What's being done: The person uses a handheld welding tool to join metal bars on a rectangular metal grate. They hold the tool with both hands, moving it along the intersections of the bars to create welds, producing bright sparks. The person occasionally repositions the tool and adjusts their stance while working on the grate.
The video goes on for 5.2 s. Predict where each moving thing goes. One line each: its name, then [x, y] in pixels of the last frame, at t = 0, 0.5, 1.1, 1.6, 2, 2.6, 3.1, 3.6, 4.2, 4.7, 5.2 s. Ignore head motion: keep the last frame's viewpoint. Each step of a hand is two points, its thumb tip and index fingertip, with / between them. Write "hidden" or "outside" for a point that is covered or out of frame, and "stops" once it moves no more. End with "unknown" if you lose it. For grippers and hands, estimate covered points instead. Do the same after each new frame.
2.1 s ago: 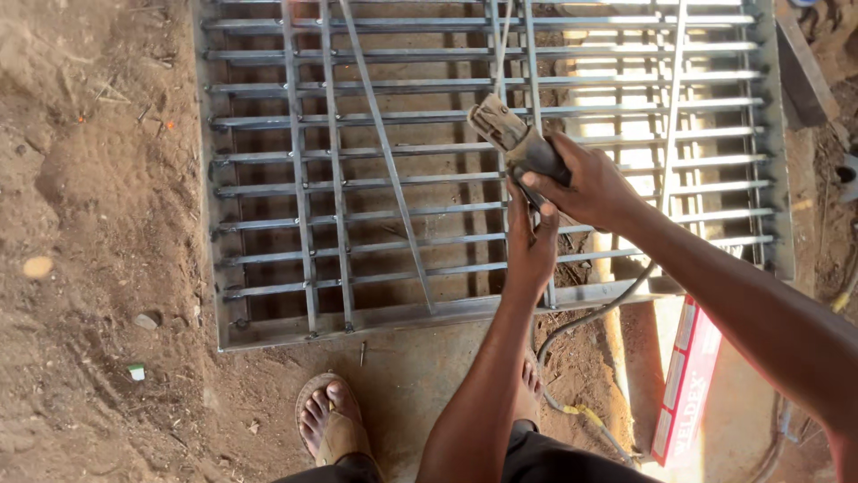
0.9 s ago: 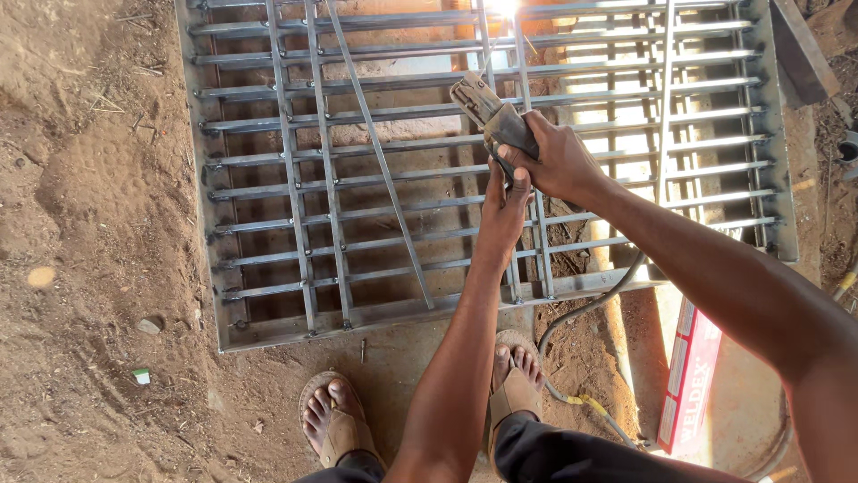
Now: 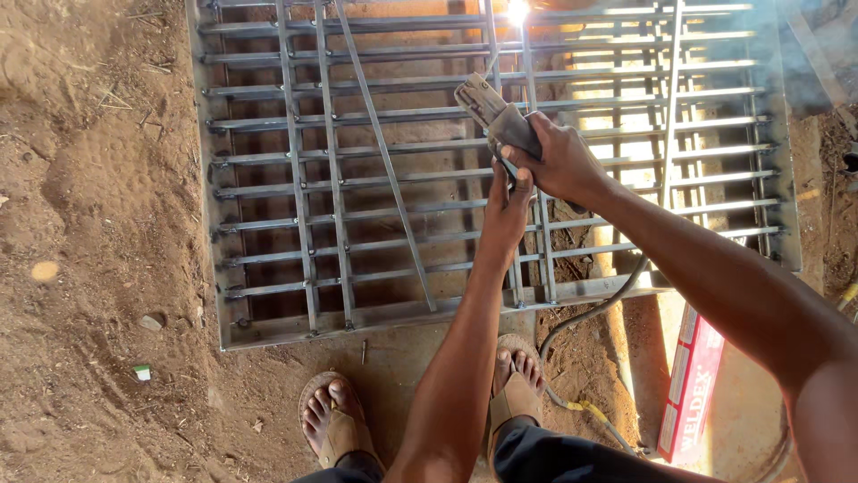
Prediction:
welding electrode holder with rod: [509, 125] [509, 127] [510, 127] [514, 129] [512, 134] [504, 141] [502, 140] stops
left hand: [526, 172]/[500, 154] [525, 173]/[499, 156] [527, 173]/[502, 157] [528, 174]/[504, 158] [531, 180]/[500, 162] [524, 182]/[494, 166] stops
right hand: [504, 152]/[529, 138] [504, 154]/[529, 138] [503, 155]/[527, 141] [507, 155]/[533, 144] [506, 162]/[524, 139] [499, 167]/[519, 153] [498, 166]/[521, 155] [497, 165]/[517, 153] [494, 163]/[516, 150] stops

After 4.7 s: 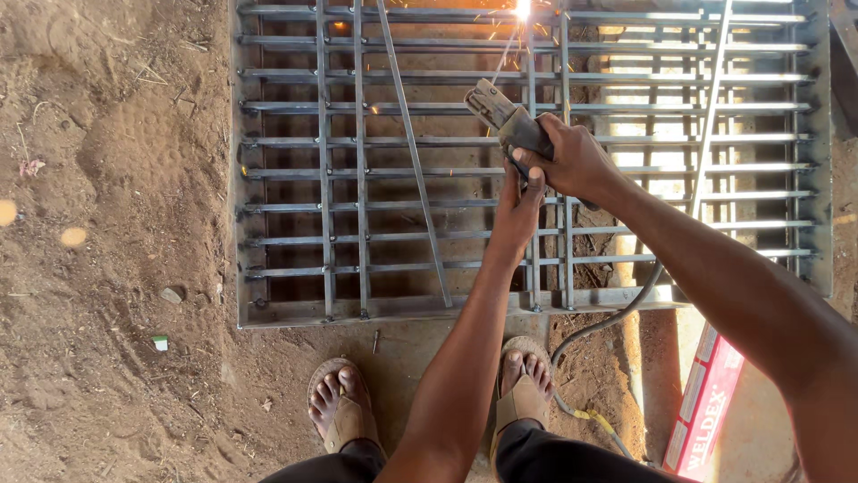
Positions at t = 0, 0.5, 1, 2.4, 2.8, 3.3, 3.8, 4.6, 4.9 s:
welding electrode holder with rod: [520, 129] [518, 128] [524, 136] [559, 180] [555, 178] [554, 178] [553, 175] stops
left hand: [537, 171]/[509, 157] [535, 172]/[507, 159] [541, 181]/[515, 149] [576, 237]/[538, 201] [574, 233]/[539, 197] [571, 234]/[538, 197] [570, 232]/[537, 199] [568, 227]/[536, 194] [567, 225]/[541, 192]
right hand: [513, 153]/[538, 142] [510, 154]/[538, 143] [519, 163]/[537, 141] [553, 206]/[574, 196] [550, 202]/[572, 189] [550, 202]/[572, 188] [549, 201]/[574, 188] [547, 197]/[570, 182] [547, 195]/[571, 181]

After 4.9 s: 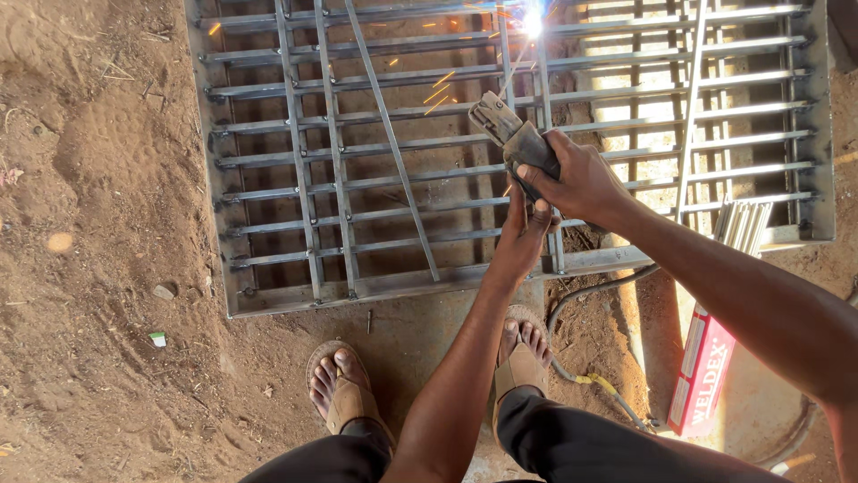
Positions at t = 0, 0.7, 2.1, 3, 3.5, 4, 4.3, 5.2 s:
welding electrode holder with rod: [524, 145] [523, 141] [516, 157] [515, 160] [513, 155] stops
left hand: [544, 201]/[517, 169] [542, 198]/[514, 166] [541, 208]/[505, 183] [539, 210]/[507, 182] [538, 204]/[506, 177] [533, 201]/[503, 173] stops
right hand: [520, 172]/[544, 156] [519, 169]/[541, 150] [515, 185]/[535, 168] [513, 189]/[529, 164] [514, 181]/[530, 157] [511, 180]/[528, 157] stops

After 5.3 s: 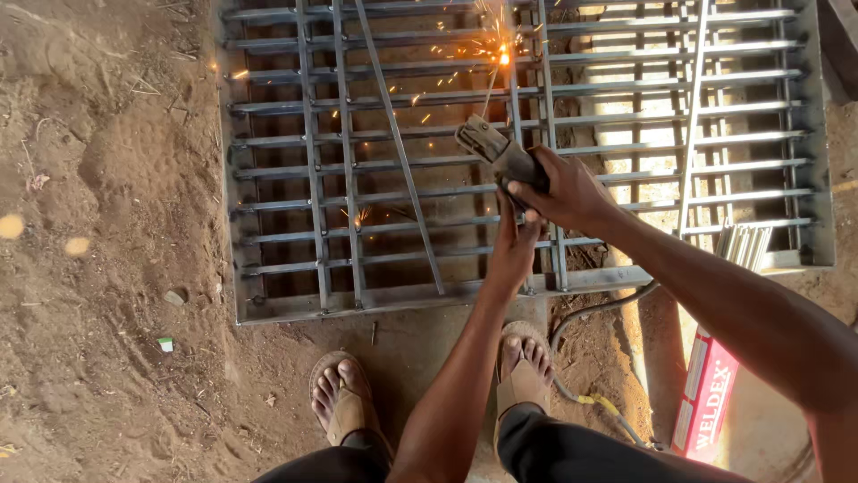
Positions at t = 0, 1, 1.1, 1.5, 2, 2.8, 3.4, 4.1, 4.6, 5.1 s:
welding electrode holder with rod: [512, 161] [529, 233] [529, 233] [530, 228] [531, 229] [532, 224] [532, 221] [531, 221] [522, 228] [513, 232]
left hand: [536, 211]/[501, 182] [567, 283]/[517, 252] [569, 282]/[517, 252] [567, 284]/[519, 250] [569, 281]/[520, 248] [566, 279]/[518, 242] [561, 273]/[520, 239] [560, 275]/[514, 241] [552, 272]/[510, 241] [547, 276]/[503, 251]
right hand: [514, 190]/[528, 165] [529, 258]/[548, 239] [528, 257]/[546, 236] [530, 254]/[547, 226] [529, 253]/[549, 231] [530, 250]/[548, 224] [529, 247]/[547, 223] [527, 246]/[545, 220] [523, 255]/[538, 225] [514, 260]/[531, 240]

